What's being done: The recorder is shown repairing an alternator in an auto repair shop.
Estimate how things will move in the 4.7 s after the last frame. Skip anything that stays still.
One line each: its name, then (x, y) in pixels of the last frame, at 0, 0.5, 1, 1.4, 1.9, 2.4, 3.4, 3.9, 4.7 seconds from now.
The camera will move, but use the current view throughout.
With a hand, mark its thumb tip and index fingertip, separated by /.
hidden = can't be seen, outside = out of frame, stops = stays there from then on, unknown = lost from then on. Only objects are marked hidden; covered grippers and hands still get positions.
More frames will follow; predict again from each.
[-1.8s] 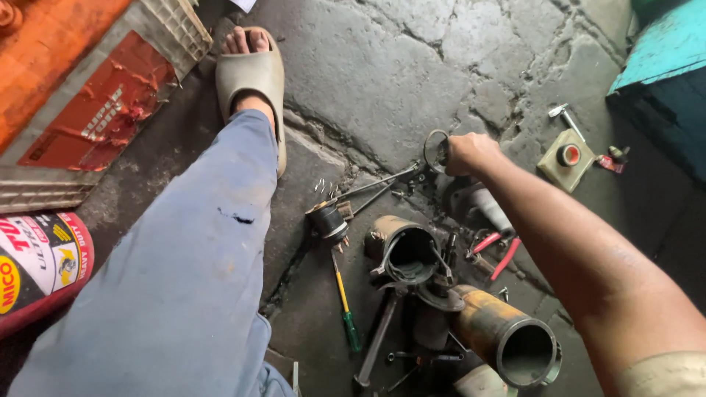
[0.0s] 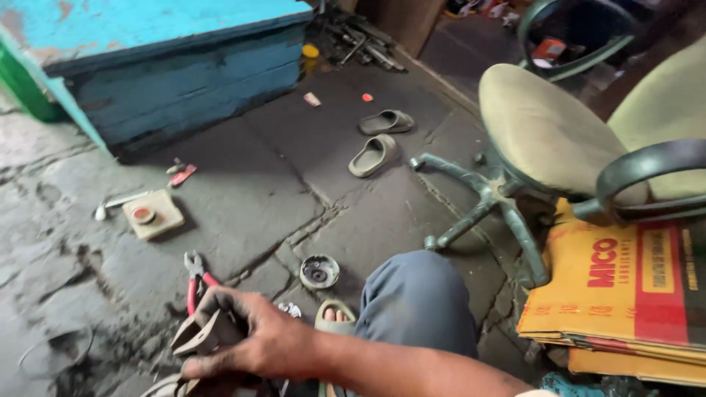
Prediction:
cast metal motor housing with flange: (204, 358) outside outside outside outside (184, 392) (210, 390) (219, 392) outside
green and yellow screwdriver: outside outside outside (228, 388) (281, 224) (270, 289) (267, 291) (306, 283) (380, 344)
right hand: (201, 357)/(218, 328) (87, 386)/(75, 338) outside outside (266, 255)/(257, 237) (267, 267)/(262, 258) (262, 268)/(260, 268) (298, 252)/(288, 263) (381, 330)/(390, 341)

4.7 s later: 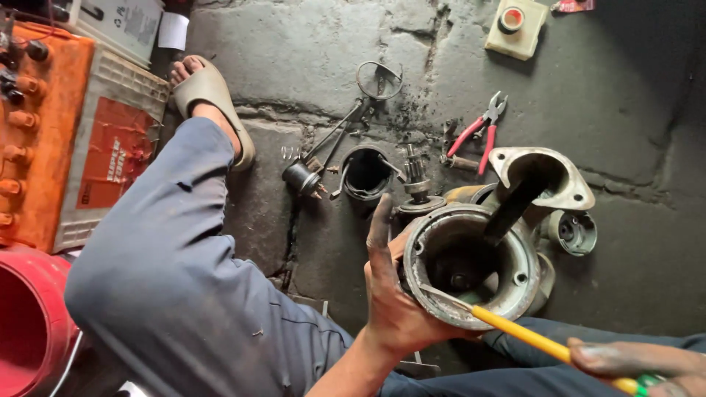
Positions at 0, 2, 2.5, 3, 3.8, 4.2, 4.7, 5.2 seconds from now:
cast metal motor housing with flange: (480, 254) (490, 258) (517, 258) (553, 259) (457, 242) (460, 245) (462, 248) (468, 247)
green and yellow screwdriver: (557, 351) hidden hidden hidden (507, 333) (499, 305) (523, 314) (556, 298)

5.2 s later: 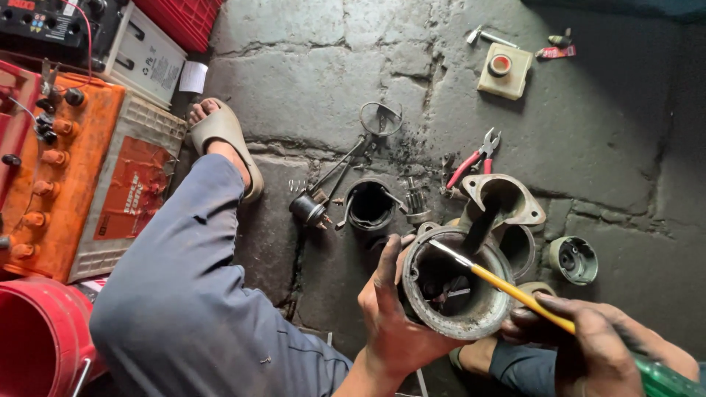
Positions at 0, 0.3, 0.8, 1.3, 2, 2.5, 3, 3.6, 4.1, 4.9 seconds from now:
cast metal motor housing with flange: (466, 268) (471, 277) (473, 282) (474, 280) (458, 270) (469, 259) (479, 260) (499, 246) (526, 260) (514, 254)
green and yellow screwdriver: (557, 320) (581, 306) (606, 339) (595, 331) (629, 311) (564, 366) (540, 362) outside outside (611, 378)
left hand: (491, 314)/(389, 234) (494, 327)/(392, 238) (488, 322)/(388, 242) (490, 324)/(398, 245) (483, 307)/(386, 238) (458, 300)/(463, 275) (461, 293)/(467, 277) (490, 276)/(540, 267) (517, 256)/(483, 211) (537, 260)/(476, 191)
right hand: (569, 310)/(535, 312) (606, 293)/(563, 292) (640, 298)/(618, 312) (569, 355)/(558, 317) (658, 327)/(644, 334) (612, 381)/(608, 362) (587, 387)/(577, 356) outside outside (607, 389)/(609, 363)

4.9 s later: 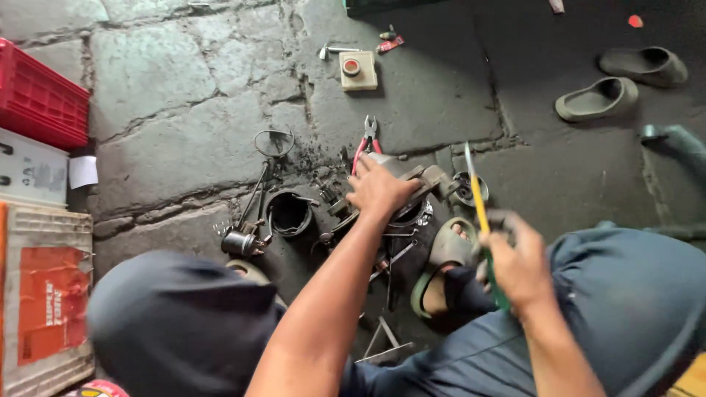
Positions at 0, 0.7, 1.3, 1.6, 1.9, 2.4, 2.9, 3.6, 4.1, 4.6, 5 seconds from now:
cast metal motor housing with flange: (403, 185) (400, 203) (399, 200) (400, 201) (400, 197) (403, 197) stops
green and yellow screwdriver: (483, 226) (434, 247) (411, 250) (403, 262) (400, 259) (419, 241) (417, 235) (413, 230) (408, 233) (392, 259) (392, 262)
left hand: (418, 182)/(358, 155) (419, 192)/(383, 148) (419, 186)/(404, 165) (418, 183)/(405, 170) (417, 180)/(404, 169) (406, 173)/(399, 159) (398, 167)/(395, 156) stops
right hand: (482, 233)/(479, 218) (434, 252)/(433, 240) (408, 251)/(410, 237) (405, 251)/(408, 242) (404, 250)/(405, 240) (417, 248)/(416, 235) (410, 248)/(413, 233) (405, 243)/(406, 229) (407, 236)/(408, 214) (396, 238)/(397, 226) (390, 249)/(388, 240)

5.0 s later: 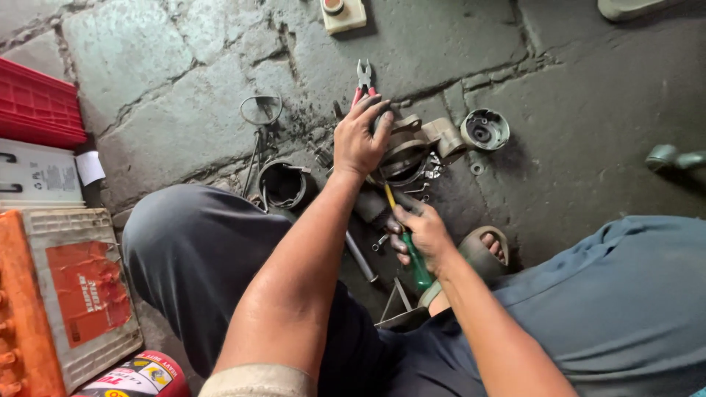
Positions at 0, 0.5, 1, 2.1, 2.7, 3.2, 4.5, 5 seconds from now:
green and yellow screwdriver: (400, 224) (399, 215) (421, 226) (422, 211) (419, 196) (420, 191) (473, 151) (452, 89)
left hand: (389, 113)/(387, 101) (389, 112)/(387, 99) (392, 105)/(386, 92) (371, 108)/(370, 103) (331, 154)/(325, 137) (367, 191)/(349, 160) (371, 172)/(362, 144) (383, 172)/(366, 150)
right hand: (396, 210)/(394, 199) (405, 215)/(402, 206) (419, 218)/(411, 197) (417, 206)/(405, 178) (417, 188)/(411, 162) (419, 185)/(418, 150) (458, 115)/(459, 129) (397, 90)/(435, 68)

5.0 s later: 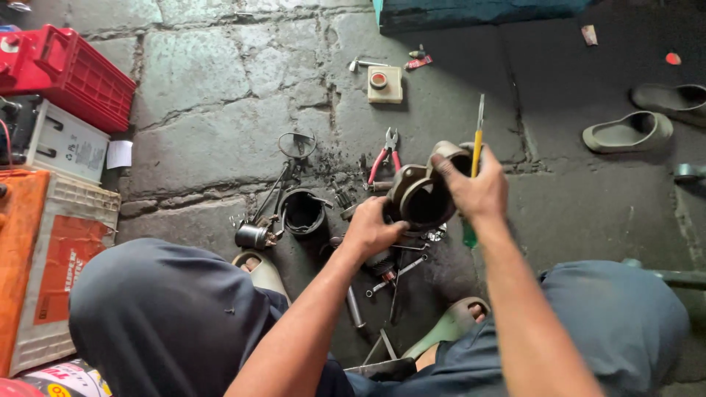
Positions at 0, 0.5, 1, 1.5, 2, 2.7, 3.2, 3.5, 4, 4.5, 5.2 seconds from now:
cast metal motor housing with flange: (426, 194) (423, 209) stops
green and yellow screwdriver: (475, 171) (480, 195) (486, 187) (484, 199) (491, 198) (440, 228) (443, 230) (433, 232) (430, 230) (455, 250) (431, 246)
left hand: (401, 224)/(390, 202) (390, 213)/(369, 195) (386, 201)/(377, 202) (389, 213)/(367, 212) (386, 226)/(375, 201) (421, 246)/(389, 187) (420, 245)/(395, 190) stops
right hand: (435, 160)/(465, 153) (467, 175)/(467, 182) (470, 177)/(470, 185) (469, 180)/(471, 191) (494, 174)/(481, 188) (440, 237)/(441, 220) (440, 231)/(441, 212) (434, 233)/(429, 213) (433, 235)/(424, 216) (456, 255)/(438, 236) (443, 251)/(422, 229)

